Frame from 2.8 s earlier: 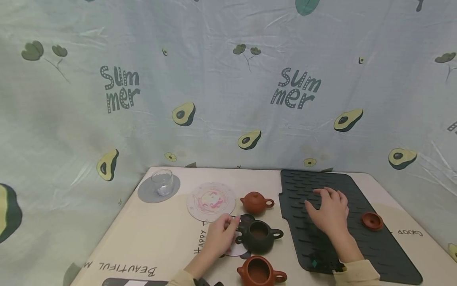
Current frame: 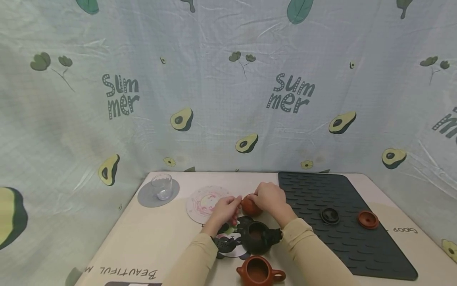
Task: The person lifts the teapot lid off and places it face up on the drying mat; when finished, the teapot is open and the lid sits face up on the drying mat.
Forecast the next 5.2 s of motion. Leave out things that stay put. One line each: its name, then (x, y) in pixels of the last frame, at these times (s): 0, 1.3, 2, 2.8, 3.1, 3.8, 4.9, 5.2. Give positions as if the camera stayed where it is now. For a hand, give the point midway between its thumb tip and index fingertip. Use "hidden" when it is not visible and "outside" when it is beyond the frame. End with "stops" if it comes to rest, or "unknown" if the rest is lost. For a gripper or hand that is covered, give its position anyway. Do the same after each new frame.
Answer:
right hand: (249, 202) (250, 200) (248, 199) (249, 198) (249, 198) (249, 196) (251, 190) (254, 188)

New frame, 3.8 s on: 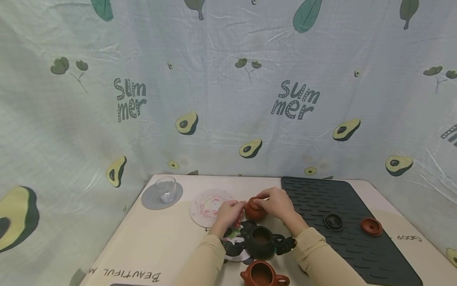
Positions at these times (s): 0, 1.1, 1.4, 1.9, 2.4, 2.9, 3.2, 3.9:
small reddish-brown clay teapot lid: (256, 202) (256, 199) (258, 197) (262, 192) (264, 194) stops
right hand: (252, 201) (254, 195) (257, 193) (261, 190) (264, 191) (265, 191) (265, 189) (265, 187)

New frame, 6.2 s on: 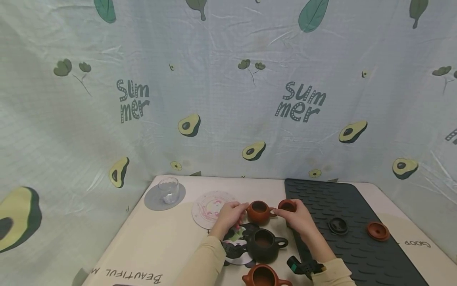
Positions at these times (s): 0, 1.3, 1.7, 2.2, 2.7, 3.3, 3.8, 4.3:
small reddish-brown clay teapot lid: (288, 207) (294, 209) (297, 210) (300, 212) (302, 214) stops
right hand: (277, 207) (285, 209) (289, 209) (292, 212) (295, 214) stops

